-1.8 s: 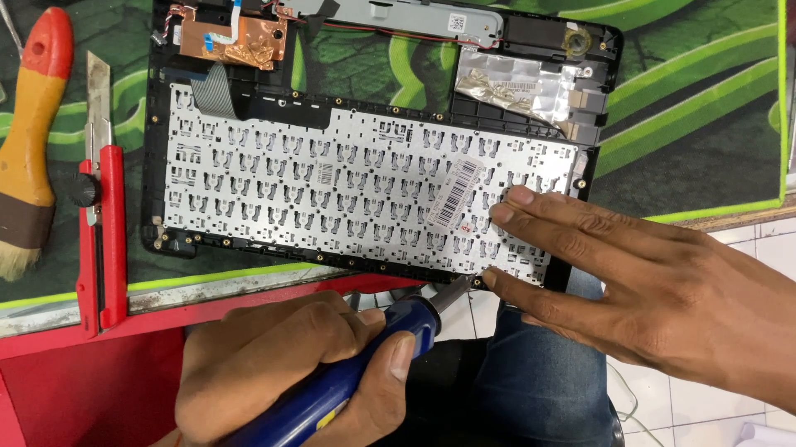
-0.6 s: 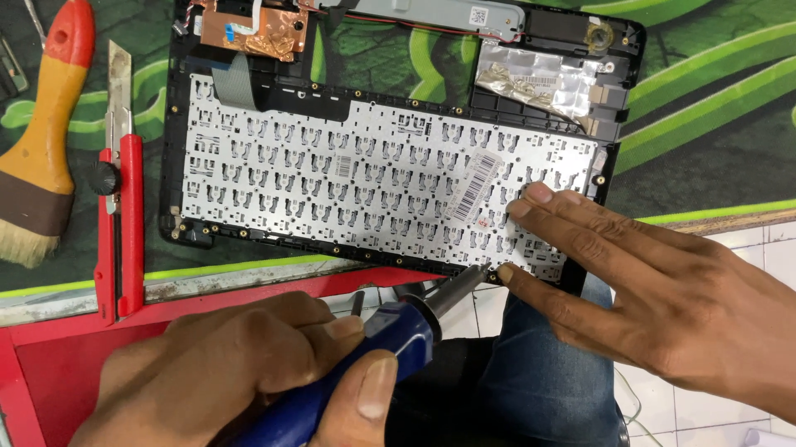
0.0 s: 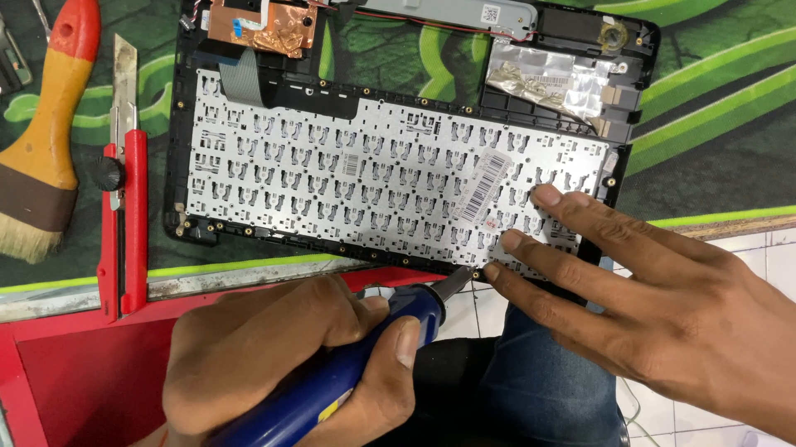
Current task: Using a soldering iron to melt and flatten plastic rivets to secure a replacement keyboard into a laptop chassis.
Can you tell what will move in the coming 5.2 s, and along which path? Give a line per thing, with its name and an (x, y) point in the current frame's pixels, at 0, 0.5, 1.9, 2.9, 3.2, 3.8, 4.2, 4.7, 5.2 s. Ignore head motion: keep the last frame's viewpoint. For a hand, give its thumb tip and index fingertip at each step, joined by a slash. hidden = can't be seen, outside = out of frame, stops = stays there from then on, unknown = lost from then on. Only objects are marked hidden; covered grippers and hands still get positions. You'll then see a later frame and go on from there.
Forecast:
blue soldering iron: (333, 375) (343, 369) (275, 397) (332, 390) (369, 400) (203, 365) (206, 366) (267, 373) (377, 369)
left hand: (412, 310)/(369, 336) (413, 308)/(362, 358) (373, 322)/(299, 385) (402, 316)/(347, 364) (420, 341)/(363, 383) (307, 303)/(222, 304) (309, 279)/(239, 331) (380, 308)/(303, 357) (458, 322)/(405, 353)
right hand: (548, 321)/(497, 273) (560, 314)/(497, 272) (541, 313)/(493, 266) (531, 325)/(474, 267) (531, 313)/(470, 265) (534, 313)/(479, 264) (523, 340)/(474, 272) (564, 293)/(549, 276) (555, 275)/(541, 278)

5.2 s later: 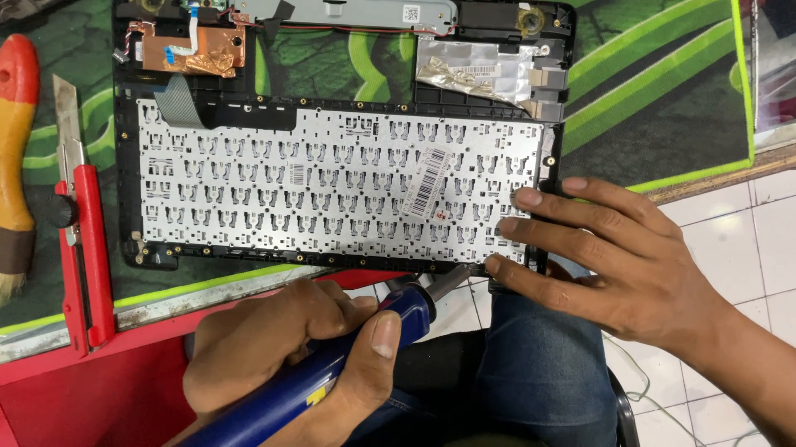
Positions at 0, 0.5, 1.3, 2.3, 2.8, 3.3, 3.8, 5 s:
blue soldering iron: (317, 370) (357, 391) (434, 376) (330, 395) (352, 376) (368, 370) (384, 383) (254, 289)
left hand: (394, 315)/(349, 352) (416, 331)/(386, 346) (451, 391)/(440, 414) (390, 342)/(345, 365) (424, 326)/(378, 349) (436, 317)/(397, 348) (449, 322)/(403, 366) (308, 243)/(265, 250)
right hand: (508, 259)/(491, 263) (512, 261)/(493, 264) (514, 257)/(491, 264) (520, 264)/(506, 256) (515, 261)/(509, 266) (513, 261)/(509, 265) (514, 263)/(508, 266) (574, 271)/(582, 252)

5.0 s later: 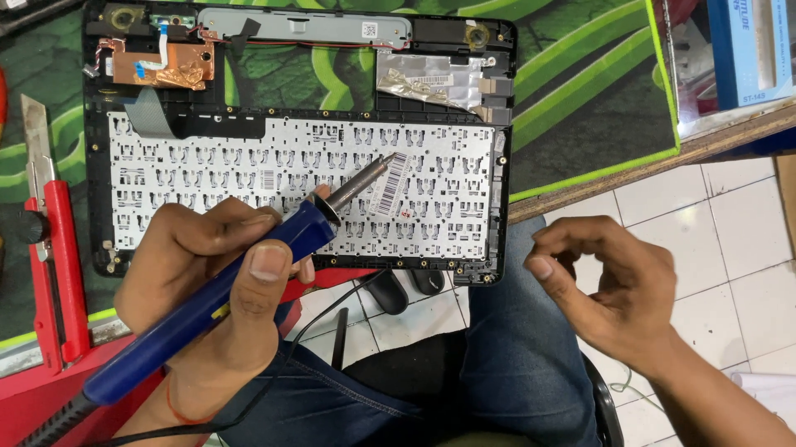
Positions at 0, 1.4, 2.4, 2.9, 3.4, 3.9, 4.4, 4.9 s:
blue soldering iron: (226, 288) (350, 278) (444, 312) (307, 291) (279, 187) (380, 149) (433, 189) (465, 132)
black laptop chassis with keyboard: (301, 143) (323, 131) (329, 138) (314, 132) (313, 120) (320, 102) (324, 109) (333, 118)
left hand: (277, 243)/(237, 252) (428, 234)/(382, 270) (488, 259)/(441, 281) (439, 233)/(376, 281) (378, 123)/(318, 179) (462, 101)/(392, 137) (481, 131)/(454, 139) (537, 103)/(474, 101)
right hand: (532, 263)/(539, 246) (480, 233)/(535, 281) (479, 233)/(492, 296) (484, 233)/(503, 285) (535, 171)/(497, 157) (534, 166)/(493, 149) (527, 155)/(498, 147) (531, 159)/(512, 153)

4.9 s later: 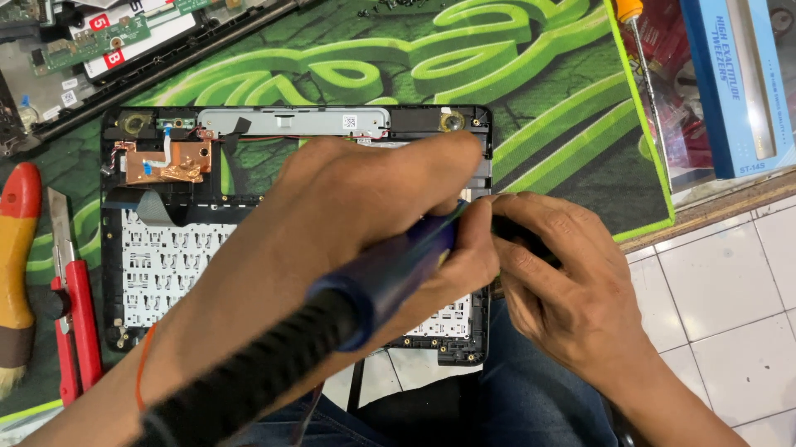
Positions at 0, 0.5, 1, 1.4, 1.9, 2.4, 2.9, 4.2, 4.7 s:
blue soldering iron: (410, 255) (257, 281) (287, 276) (314, 260) (275, 251) (160, 381) (257, 342) (305, 384) (121, 402)
left hand: (484, 219)/(414, 231) (368, 222)/(292, 262) (367, 222)/(297, 267) (398, 215)/(332, 243) (362, 208)/(265, 242) (280, 307)/(197, 348) (337, 281)/(270, 337) (235, 381)/(195, 407) (186, 350)/(165, 362)
right hand: (502, 247)/(485, 237) (497, 244)/(463, 234) (482, 248)/(490, 247) (483, 255)/(469, 235) (479, 248)/(470, 241) (492, 247)/(436, 248) (482, 245)/(437, 252) (472, 250)/(432, 248) (478, 256)/(433, 246)

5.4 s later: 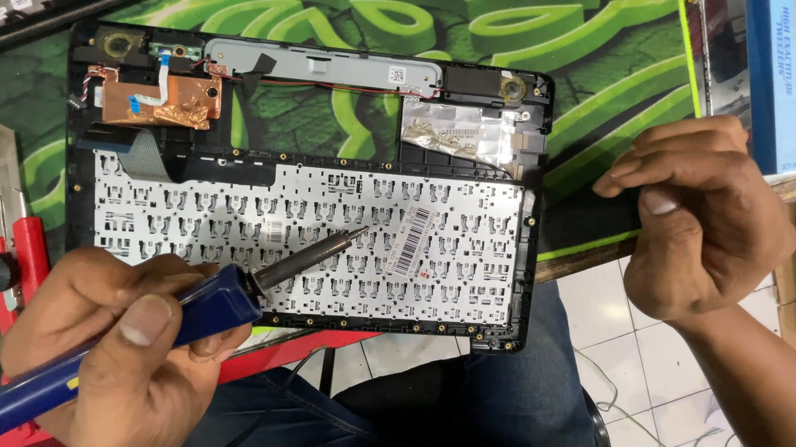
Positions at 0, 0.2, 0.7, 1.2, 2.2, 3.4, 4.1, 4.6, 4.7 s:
blue soldering iron: (81, 366) (76, 363) (59, 362) outside outside outside outside outside outside
black laptop chassis with keyboard: (305, 184) (305, 184) (305, 184) (306, 196) (261, 192) (236, 191) (216, 200) (254, 224) (254, 243)
left hand: (172, 295)/(148, 309) (162, 306)/(141, 305) (146, 296)/(140, 303) (35, 245)/(28, 289) outside outside outside (12, 250)/outside (22, 277)/outside
right hand: (661, 184)/(629, 179) (661, 175)/(629, 175) (569, 218)/(538, 236) (502, 288)/(449, 246) (374, 349)/(350, 278) (303, 281)/(279, 218) (305, 359)/(255, 223) (342, 315)/(269, 274) (340, 323)/(259, 288)

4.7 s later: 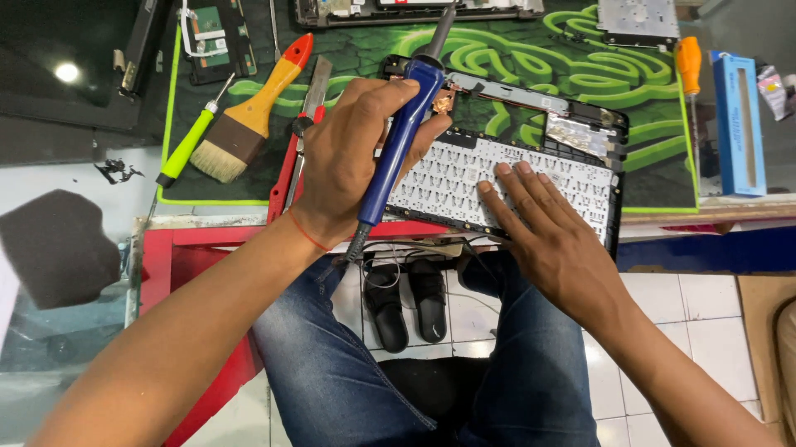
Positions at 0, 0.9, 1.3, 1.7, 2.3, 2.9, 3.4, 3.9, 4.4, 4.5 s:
blue soldering iron: (398, 143) (276, 212) (250, 218) (271, 216) (274, 229) (376, 216) (374, 168) (360, 168) (375, 182) (376, 183)
black laptop chassis with keyboard: (498, 155) (524, 192) (518, 183) (526, 171) (526, 171) (537, 184) (525, 190) (522, 182) (512, 164) (513, 164)
metal backing plate with copper foil: (637, 16) (637, 16) (637, 16) outside outside (561, 175) (542, 173) (518, 170) (508, 188) (509, 188)
left hand: (447, 126)/(413, 91) (305, 173)/(289, 160) (293, 178)/(288, 185) (313, 187)/(300, 173) (316, 187)/(307, 176) (442, 242)/(415, 207) (442, 227)/(396, 175) (426, 215)/(379, 179) (433, 230)/(395, 186) (433, 228)/(396, 185)
right hand: (504, 231)/(482, 188) (508, 268)/(501, 210) (535, 218)/(520, 193) (628, 2)/outside outside (571, 237)/(605, 120) (594, 252)/(614, 137) (569, 239)/(576, 142) (549, 257)/(559, 157) (548, 260)/(559, 159)

